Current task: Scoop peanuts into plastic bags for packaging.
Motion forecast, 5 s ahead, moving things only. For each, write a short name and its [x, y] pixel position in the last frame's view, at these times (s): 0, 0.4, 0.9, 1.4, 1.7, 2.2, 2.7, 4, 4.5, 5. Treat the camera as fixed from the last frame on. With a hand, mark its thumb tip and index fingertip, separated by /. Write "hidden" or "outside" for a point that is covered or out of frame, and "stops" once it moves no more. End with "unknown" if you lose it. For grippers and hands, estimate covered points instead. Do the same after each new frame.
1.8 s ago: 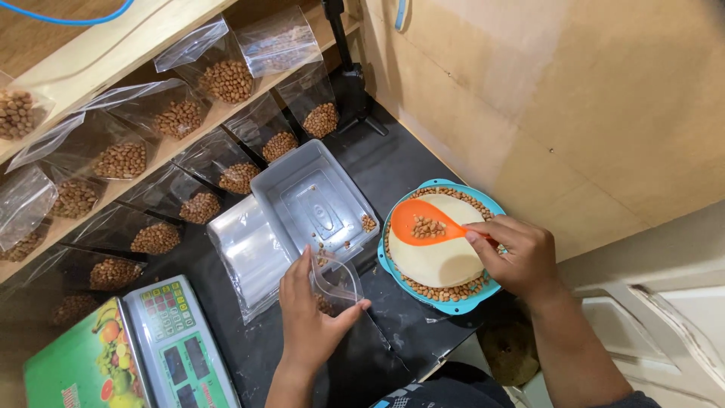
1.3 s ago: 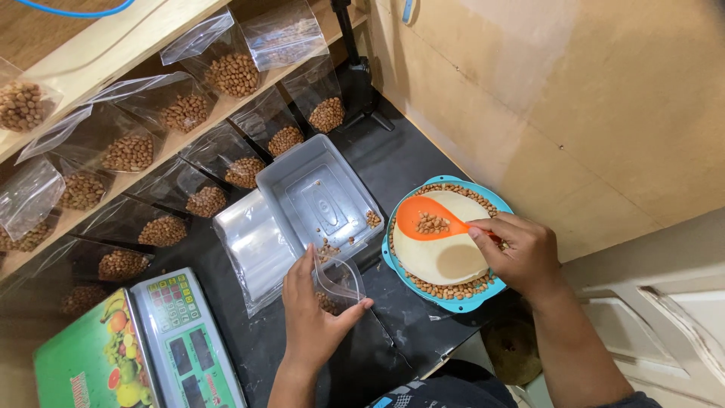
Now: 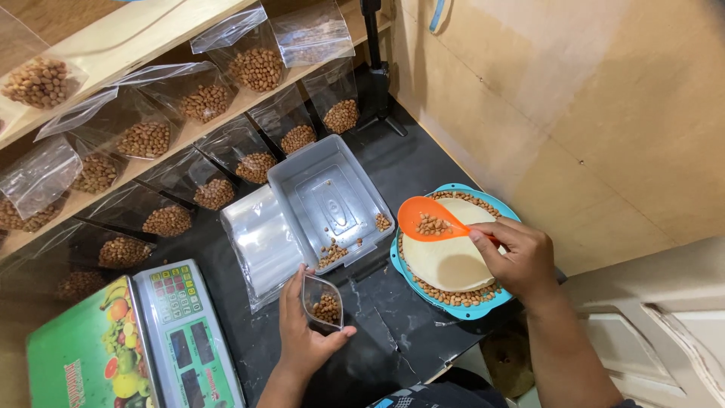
orange plastic spoon: [441, 223] [437, 223] [429, 221] [432, 222] [432, 223] [431, 222] [432, 222] [428, 224] [425, 225] [420, 230]
clear plastic bag with peanuts: [323, 304] [305, 299] [310, 301] [314, 298] [313, 298] [314, 298] [315, 298] [318, 297] [319, 297] [326, 297]
left hand: [357, 328]/[298, 265] [341, 317]/[275, 268] [347, 319]/[283, 267] [350, 319]/[288, 266] [350, 319]/[288, 266] [350, 318]/[289, 266] [351, 318]/[290, 268] [354, 318]/[292, 266] [355, 318]/[293, 267] [360, 321]/[299, 267]
right hand: [473, 232]/[474, 227] [470, 231]/[469, 226] [462, 230]/[462, 226] [464, 231]/[464, 227] [461, 230]/[461, 227] [461, 230]/[460, 227] [462, 230]/[461, 226] [458, 232]/[459, 226] [455, 233]/[457, 227] [452, 235]/[452, 229]

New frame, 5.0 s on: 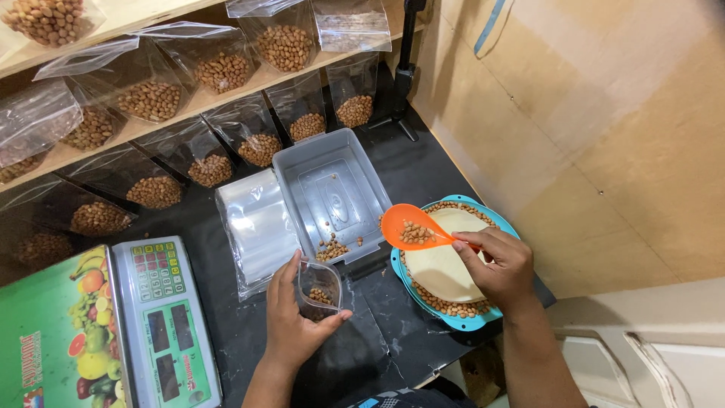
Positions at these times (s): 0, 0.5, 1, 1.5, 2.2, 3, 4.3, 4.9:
orange plastic spoon: [425, 231] [413, 251] [391, 271] [386, 275] [389, 273] [404, 261] [414, 251] [424, 246]
clear plastic bag with peanuts: [321, 288] [332, 290] [347, 289] [343, 295] [340, 294] [345, 291] [350, 285] [352, 283]
left hand: [352, 316]/[297, 253] [361, 323]/[307, 253] [378, 313]/[331, 249] [378, 314]/[330, 252] [374, 318]/[321, 253] [373, 318]/[322, 253] [376, 313]/[327, 248] [377, 312]/[330, 246]
right hand: [456, 241]/[457, 234] [446, 254]/[447, 248] [425, 275]/[428, 268] [418, 280]/[422, 272] [421, 277]/[428, 268] [438, 265]/[446, 260] [447, 256]/[456, 252] [456, 251]/[465, 248]

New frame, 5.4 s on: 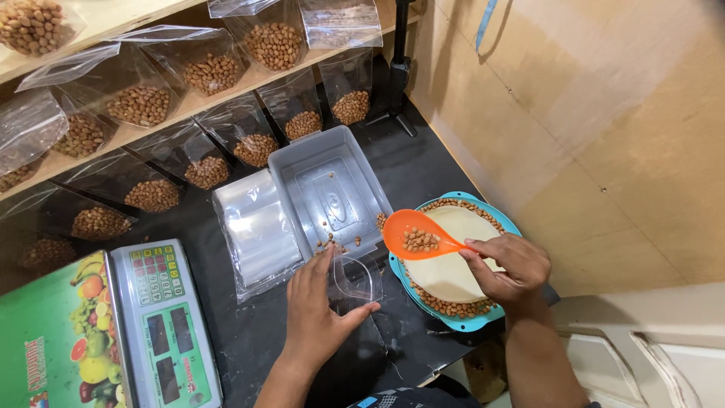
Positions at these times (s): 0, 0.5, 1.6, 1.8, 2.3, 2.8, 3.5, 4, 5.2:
orange plastic spoon: [429, 239] [442, 234] [443, 234] [429, 236] [280, 264] [82, 309] [21, 363] outside [409, 206]
clear plastic bag with peanuts: [351, 281] [352, 282] [342, 284] [323, 289] outside outside outside outside [237, 295]
left hand: [377, 311]/[328, 245] [376, 310]/[329, 246] [368, 310]/[318, 246] [354, 310]/[296, 250] [199, 402]/outside outside outside outside [269, 330]/[198, 245]
right hand: [463, 245]/[472, 243] [475, 241]/[485, 240] [478, 242]/[486, 242] [462, 241]/[470, 241] [312, 248]/[315, 243] [118, 289]/[123, 277] [54, 337]/[45, 318] [29, 349]/[19, 326] [451, 210]/[458, 197]

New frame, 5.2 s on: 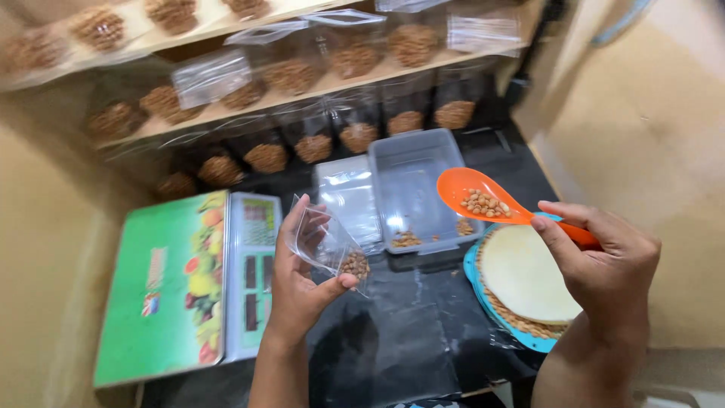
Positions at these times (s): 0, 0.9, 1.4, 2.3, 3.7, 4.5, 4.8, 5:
orange plastic spoon: [498, 206] [643, 248] [633, 244] [389, 180] [414, 169] [412, 171] [410, 175] [408, 180]
clear plastic bag with peanuts: [332, 247] [449, 235] [446, 242] [317, 249] [338, 211] stops
left hand: [357, 282]/[305, 199] [476, 274]/[434, 186] [472, 267]/[430, 192] [360, 260]/[288, 211] [367, 236]/[323, 166] stops
right hand: [542, 217]/[553, 206] [694, 274]/[710, 268] [678, 287]/[688, 267] [431, 206]/[427, 186] [458, 191]/[455, 173] [456, 192]/[453, 176] [454, 197]/[451, 179] [452, 202]/[447, 183]

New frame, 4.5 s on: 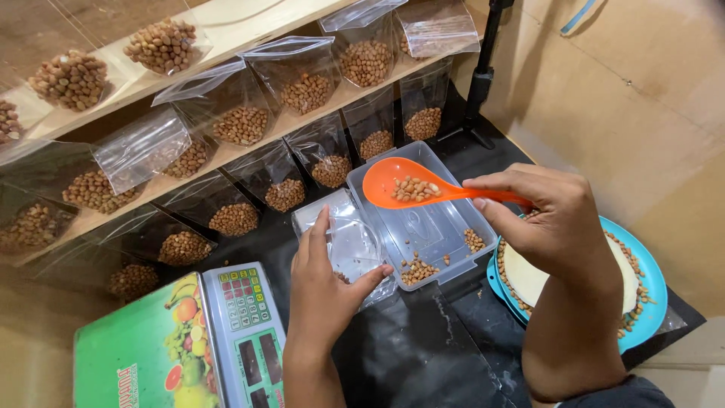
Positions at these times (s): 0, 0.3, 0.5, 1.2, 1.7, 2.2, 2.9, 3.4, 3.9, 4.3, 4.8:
orange plastic spoon: [428, 188] [428, 193] [427, 199] [428, 204] [429, 203] [429, 199] [432, 196] [428, 198] [426, 199] [424, 201] [419, 208]
clear plastic bag with peanuts: [352, 252] [352, 252] [350, 252] [352, 251] [360, 252] [365, 250] [368, 250] stops
left hand: [390, 272]/[323, 207] [391, 272]/[321, 206] [392, 272]/[320, 206] [391, 272]/[319, 205] [398, 273]/[328, 207] [402, 274]/[333, 207] [404, 272]/[338, 209] [406, 272]/[341, 209] stops
right hand: [482, 200]/[475, 183] [483, 206]/[476, 188] [481, 212]/[472, 192] [483, 214]/[474, 196] [481, 216]/[474, 196] [481, 212]/[472, 193] [482, 209]/[474, 189] [484, 212]/[472, 194] [480, 213]/[469, 194] [488, 213]/[466, 197] [479, 227]/[460, 206]

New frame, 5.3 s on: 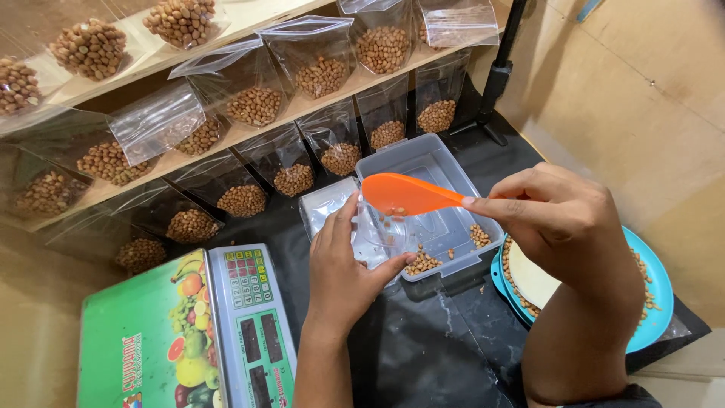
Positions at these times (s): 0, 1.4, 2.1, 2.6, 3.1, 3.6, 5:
orange plastic spoon: [427, 197] [453, 158] [457, 164] [464, 211] [471, 225] [467, 227] [450, 205]
clear plastic bag with peanuts: [378, 236] [363, 237] [378, 238] [380, 252] [383, 248] [386, 238] [434, 198]
left hand: [416, 261]/[355, 192] [402, 259]/[337, 193] [413, 263]/[353, 192] [386, 267]/[353, 191] [401, 260]/[355, 192] [420, 262]/[363, 194] [383, 241]/[349, 187]
right hand: [490, 208]/[475, 203] [495, 182]/[498, 156] [496, 179]/[499, 170] [496, 219]/[496, 212] [515, 217]/[505, 213] [523, 220]/[507, 209] [427, 232]/[446, 142]

